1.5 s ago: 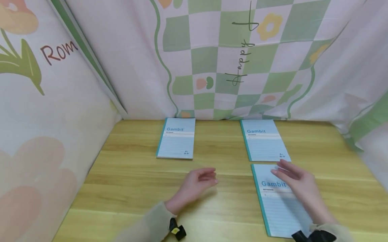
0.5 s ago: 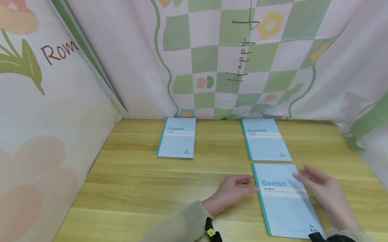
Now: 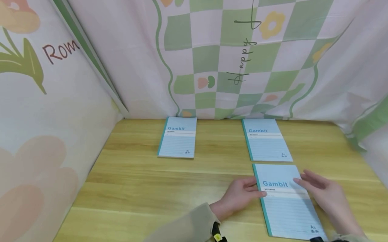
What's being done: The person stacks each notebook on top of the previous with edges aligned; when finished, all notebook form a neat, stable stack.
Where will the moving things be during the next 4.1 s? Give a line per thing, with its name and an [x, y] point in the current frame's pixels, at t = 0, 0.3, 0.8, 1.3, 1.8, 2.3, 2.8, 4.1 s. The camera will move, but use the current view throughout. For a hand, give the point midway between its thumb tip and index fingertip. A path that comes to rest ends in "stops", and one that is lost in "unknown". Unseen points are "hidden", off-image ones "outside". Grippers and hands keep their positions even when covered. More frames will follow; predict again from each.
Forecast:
light blue Gambit notebook: [287, 199] [287, 199] [288, 198] [291, 199] [290, 198] [286, 196] [274, 188] [243, 170]
left hand: [272, 185] [273, 185] [270, 181] [273, 180] [273, 181] [269, 178] [259, 172] [228, 158]
right hand: [311, 173] [310, 173] [310, 173] [310, 174] [310, 173] [311, 172] [301, 175] [274, 178]

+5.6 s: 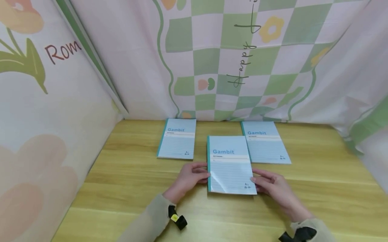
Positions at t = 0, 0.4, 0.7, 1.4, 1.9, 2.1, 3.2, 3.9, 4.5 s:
light blue Gambit notebook: [230, 164] [225, 161] [219, 158] [206, 149] [194, 146] [191, 144] [178, 136] stops
left hand: [217, 169] [211, 166] [206, 162] [193, 153] [182, 150] [179, 149] [167, 138] stops
right hand: [260, 173] [253, 171] [247, 172] [231, 165] [219, 161] [216, 159] [201, 149] stops

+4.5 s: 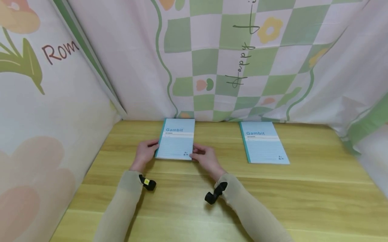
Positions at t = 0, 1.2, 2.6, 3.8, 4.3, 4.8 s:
left hand: [167, 141] [169, 136] [214, 154] [254, 158] [257, 154] [259, 155]
right hand: [199, 150] [213, 145] [279, 154] [292, 151] stops

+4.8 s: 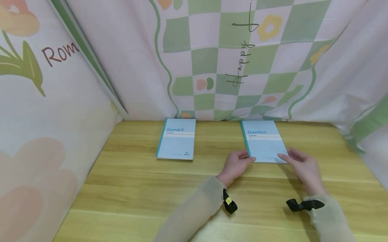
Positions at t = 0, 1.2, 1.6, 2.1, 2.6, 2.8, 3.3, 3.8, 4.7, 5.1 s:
light blue Gambit notebook: [265, 141] [262, 143] [258, 145] [256, 145] [251, 144] [249, 144] [245, 147] [236, 149] [229, 151] [219, 148]
left hand: [260, 154] [256, 152] [258, 156] [256, 158] [251, 157] [248, 158] [240, 162] [230, 164] [217, 161] [207, 161]
right hand: [293, 151] [294, 150] [289, 152] [286, 156] [279, 159] [277, 161] [272, 162] [264, 162] [256, 164] [245, 162]

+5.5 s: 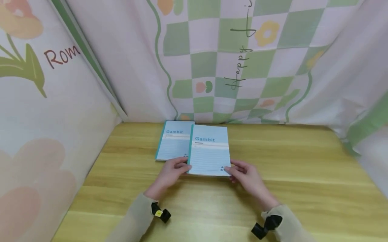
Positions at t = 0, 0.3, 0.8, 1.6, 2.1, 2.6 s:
light blue Gambit notebook: [210, 149] [209, 150] [202, 148] [184, 142] [178, 138] [177, 139]
left hand: [197, 162] [197, 162] [190, 161] [173, 153] [167, 148] [166, 149]
right hand: [235, 164] [235, 167] [228, 166] [207, 157] [200, 153] [200, 151]

